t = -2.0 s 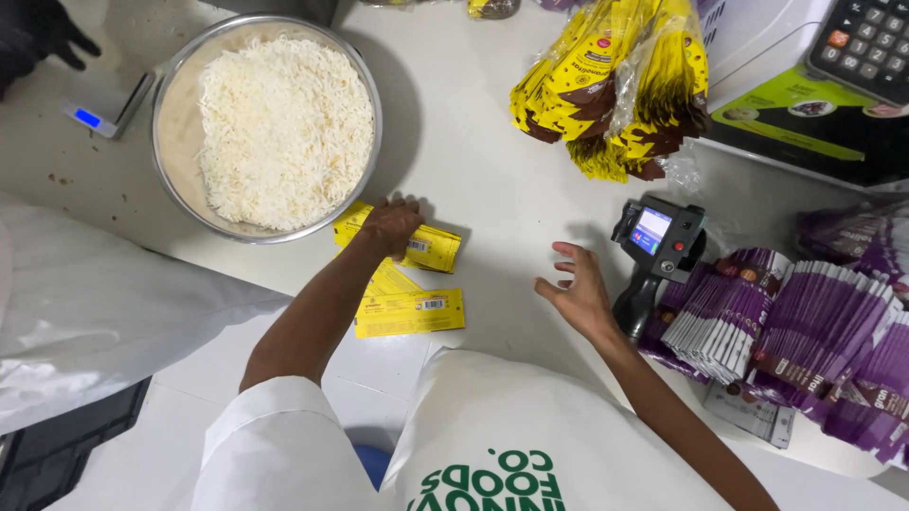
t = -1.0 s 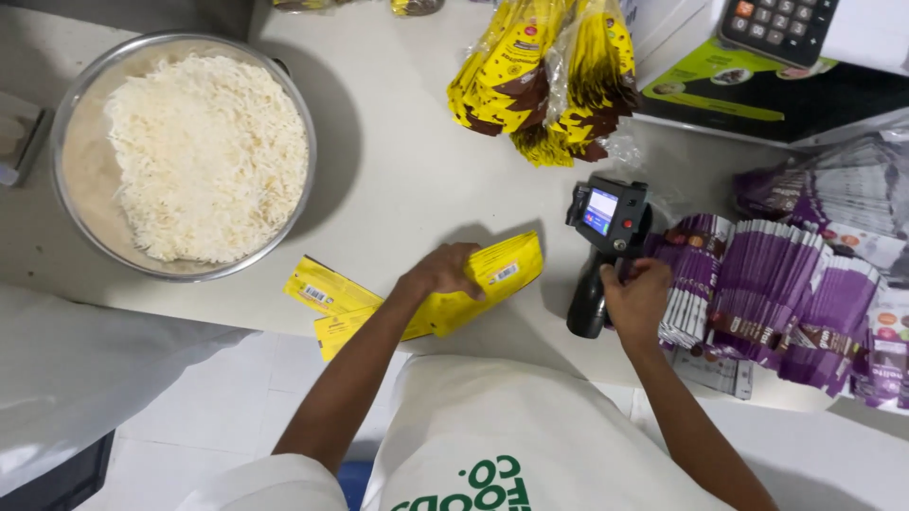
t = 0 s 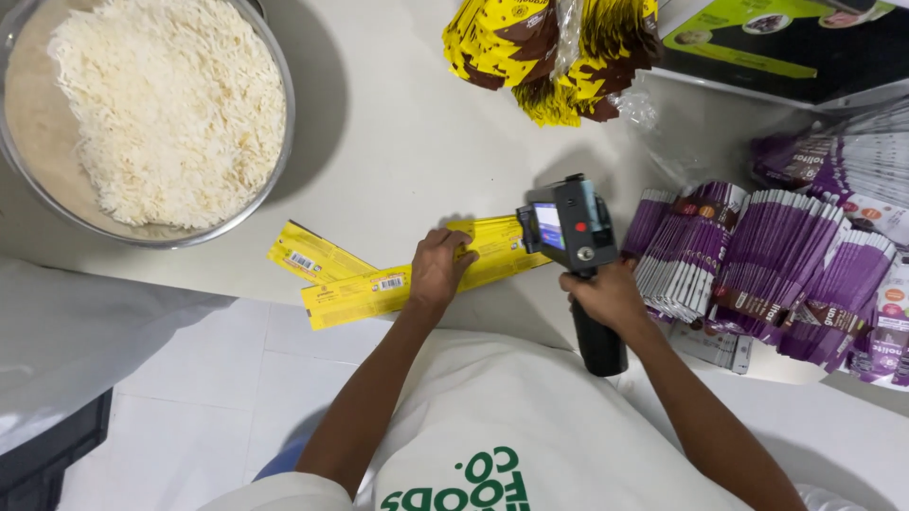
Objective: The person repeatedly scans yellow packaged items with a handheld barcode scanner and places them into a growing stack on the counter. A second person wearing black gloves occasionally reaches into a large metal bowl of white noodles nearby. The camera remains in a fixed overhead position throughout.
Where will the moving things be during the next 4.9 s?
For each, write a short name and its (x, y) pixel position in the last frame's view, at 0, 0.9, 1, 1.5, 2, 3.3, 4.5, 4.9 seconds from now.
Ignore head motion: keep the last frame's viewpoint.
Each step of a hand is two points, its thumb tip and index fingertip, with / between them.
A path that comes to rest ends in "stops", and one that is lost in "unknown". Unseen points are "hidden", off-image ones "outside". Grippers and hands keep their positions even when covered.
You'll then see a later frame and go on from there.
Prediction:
black handheld scanner: (579, 253) (565, 259) (541, 259) (598, 248) (533, 258) (576, 252) (582, 248) (538, 257)
yellow packet: hidden (426, 204) (387, 171) (387, 171) (387, 171) (387, 171) (387, 171) hidden
yellow packet: hidden hidden hidden (506, 252) (425, 189) hidden hidden hidden
yellow packet: hidden hidden hidden hidden hidden (449, 199) (424, 180) (424, 180)
yellow packet: hidden hidden hidden hidden hidden hidden (504, 251) (439, 191)
left hand: (473, 256)/(467, 242) (440, 230)/(432, 217) (471, 255)/(465, 241) (467, 258)/(460, 253) (471, 258)/(465, 246) (440, 229)/(431, 218) (475, 257)/(466, 254) (474, 258)/(465, 243)
right hand: (556, 284)/(572, 268) (543, 284)/(561, 287) (528, 286)/(548, 285) (573, 275)/(583, 282) (525, 288)/(540, 289) (554, 283)/(567, 289) (561, 276)/(576, 284) (526, 290)/(544, 289)

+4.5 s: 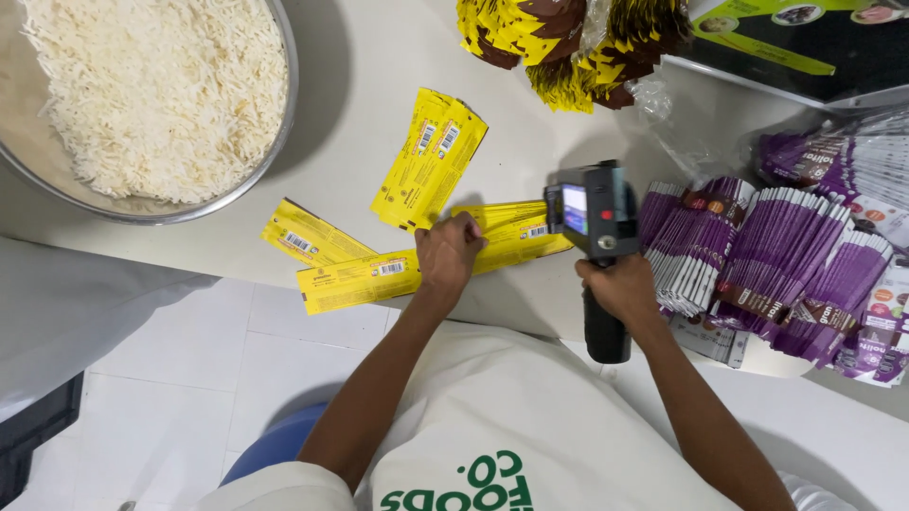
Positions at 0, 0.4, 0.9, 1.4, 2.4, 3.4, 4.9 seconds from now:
black handheld scanner: (599, 238) (552, 246) (610, 241) (619, 239) (616, 238) (555, 234) (554, 240)
yellow packet: (511, 237) (447, 172) (447, 172) (447, 172) (447, 172) hidden hidden
yellow packet: hidden hidden (514, 233) (514, 233) (517, 235) (422, 179) (422, 179)
right hand: (573, 266)/(587, 275) (537, 279)/(554, 279) (581, 267)/(593, 275) (589, 266)/(604, 271) (592, 268)/(598, 276) (537, 269)/(554, 264) (540, 272)/(552, 272)

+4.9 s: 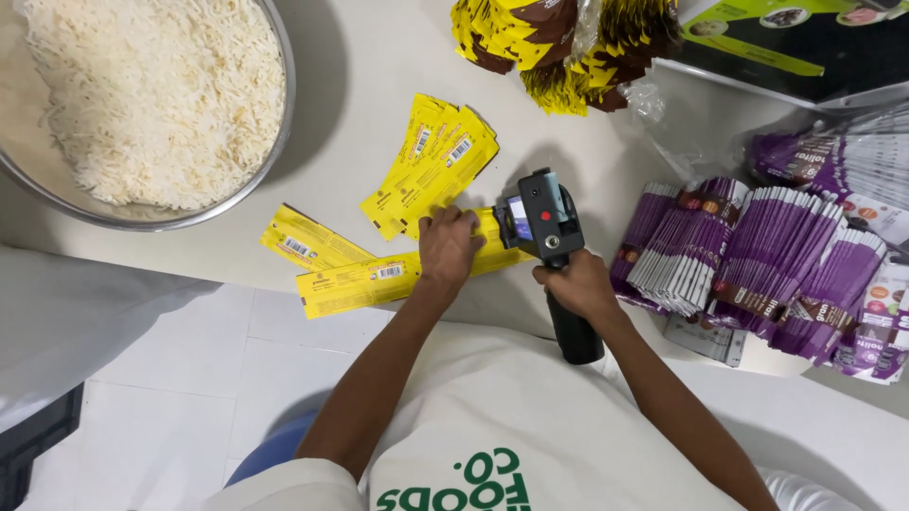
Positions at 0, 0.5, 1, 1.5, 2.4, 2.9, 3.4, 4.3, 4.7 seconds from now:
black handheld scanner: (550, 243) (603, 238) (589, 236) (551, 241) (578, 238) (552, 244) (590, 238) (619, 238) (557, 243)
yellow packet: hidden (474, 190) (443, 170) hidden hidden hidden hidden hidden hidden
yellow packet: hidden hidden (509, 236) (440, 170) hidden hidden hidden hidden hidden
yellow packet: hidden hidden hidden hidden (509, 239) (448, 156) stops
yellow packet: hidden hidden hidden hidden hidden hidden hidden (505, 216) (459, 188)
left hand: (483, 240)/(476, 227) (443, 210)/(436, 195) (482, 241)/(476, 234) (486, 241)/(480, 226) (484, 240)/(480, 234) (486, 243)/(478, 230) (452, 209)/(443, 193) (470, 222)/(467, 220) (483, 242)/(477, 234)
right hand: (537, 275)/(549, 275) (577, 268)/(590, 277) (569, 267)/(587, 262) (533, 274)/(550, 272) (558, 267)/(576, 267) (538, 274)/(548, 274) (566, 266)/(577, 275) (594, 269)/(605, 276) (545, 274)/(557, 277)

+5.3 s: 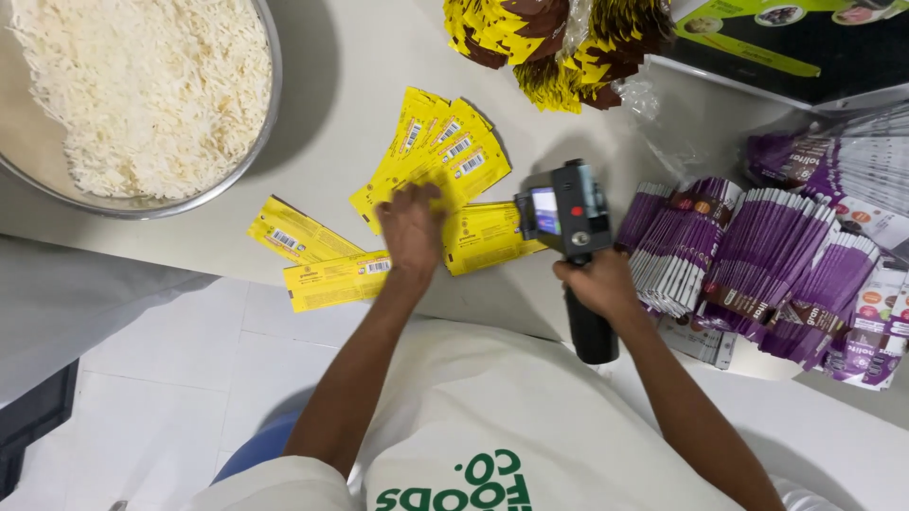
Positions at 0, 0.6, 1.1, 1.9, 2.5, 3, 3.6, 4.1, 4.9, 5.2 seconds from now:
black handheld scanner: (575, 238) (597, 230) (569, 230) (585, 228) (579, 233) (539, 232) (613, 228) (539, 229) (535, 231) (594, 225)
yellow packet: hidden hidden (499, 232) (439, 152) (439, 152) hidden hidden hidden hidden hidden
yellow packet: hidden hidden hidden hidden hidden hidden (498, 213) (426, 151) stops
left hand: (444, 208)/(438, 200) (431, 204)/(422, 187) (472, 234)/(467, 228) (470, 235)/(466, 225) (426, 219)/(444, 175) (469, 233)/(464, 218) (457, 218)/(451, 213) (472, 231)/(466, 219) stops
right hand: (549, 272)/(567, 270) (566, 261)/(581, 268) (545, 262)/(561, 265) (556, 260)/(572, 262) (552, 261)/(563, 267) (520, 263)/(536, 265) (573, 257)/(592, 258) (519, 263)/(533, 265) (511, 263)/(531, 265) (560, 258)/(579, 257)

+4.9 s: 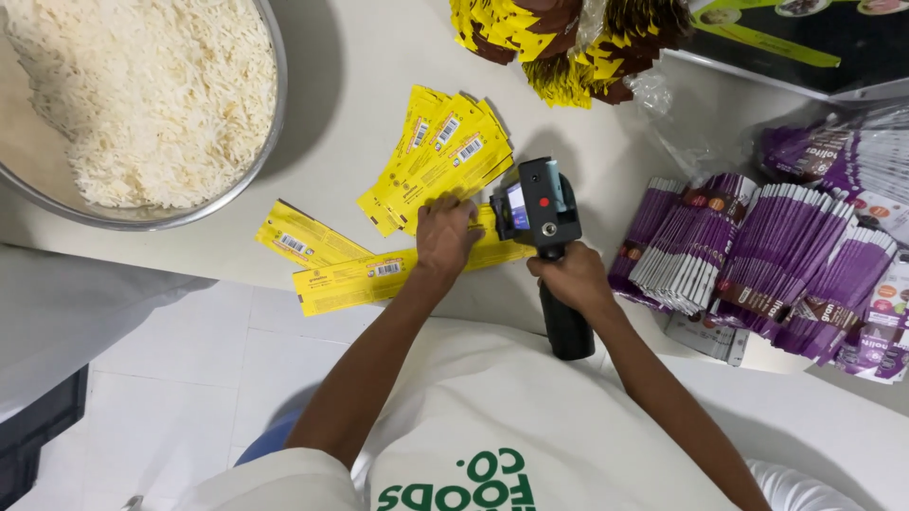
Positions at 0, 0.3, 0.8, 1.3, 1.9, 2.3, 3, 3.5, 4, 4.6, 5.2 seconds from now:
black handheld scanner: (547, 233) (608, 226) (615, 231) (567, 232) (608, 229) (567, 232) (553, 229) (593, 230) (597, 225) (563, 235) (615, 234)
yellow packet: hidden (513, 230) (470, 171) (446, 157) hidden hidden hidden hidden hidden hidden hidden
yellow packet: hidden hidden hidden hidden hidden hidden hidden hidden (512, 231) (424, 160) (424, 160)
left hand: (482, 233)/(474, 221) (479, 231)/(472, 220) (431, 199)/(420, 173) (477, 235)/(471, 226) (444, 203)/(437, 196) (477, 231)/(470, 224) (483, 229)/(477, 216) (455, 205)/(448, 194) (479, 235)/(473, 226) (482, 236)/(474, 224) (443, 207)/(435, 206)
right hand: (523, 265)/(543, 266) (573, 261)/(592, 258) (583, 258)/(597, 269) (545, 264)/(561, 266) (580, 261)/(588, 268) (545, 266)/(558, 264) (536, 263)/(549, 265) (568, 259)/(580, 266) (569, 262)/(585, 260) (543, 267)/(555, 270) (582, 264)/(593, 273)

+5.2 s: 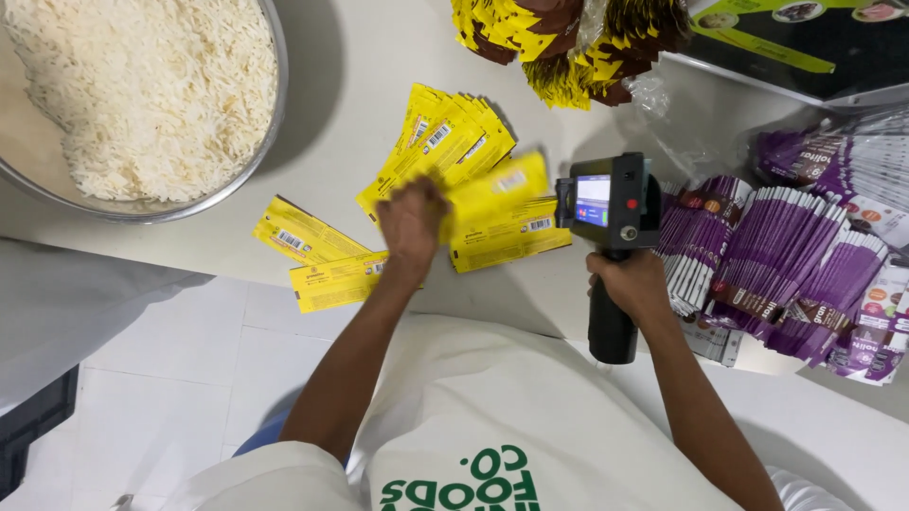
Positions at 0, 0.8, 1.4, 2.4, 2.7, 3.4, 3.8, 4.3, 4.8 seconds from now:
black handheld scanner: (612, 234) (596, 239) (611, 229) (617, 233) (547, 236) (556, 236) (601, 231) (553, 234) (601, 231)
yellow packet: hidden hidden (508, 224) (459, 162) hidden hidden hidden hidden hidden
yellow packet: hidden hidden hidden (477, 185) (448, 169) hidden hidden hidden hidden
yellow packet: hidden hidden hidden hidden hidden hidden (509, 231) (452, 164) (452, 164)
left hand: (442, 205)/(434, 205) (434, 206)/(425, 188) (465, 222)/(461, 219) (433, 201)/(424, 188) (478, 237)/(470, 226) (479, 242)/(469, 227) (473, 231)/(466, 223) (478, 237)/(470, 223) (439, 204)/(427, 179)
right hand: (579, 263)/(590, 273) (566, 265)/(581, 276) (583, 259)/(592, 268) (582, 265)/(594, 275) (533, 269)/(542, 273) (538, 267)/(549, 269) (573, 256)/(583, 269) (531, 268)/(546, 270) (574, 263)/(582, 275)

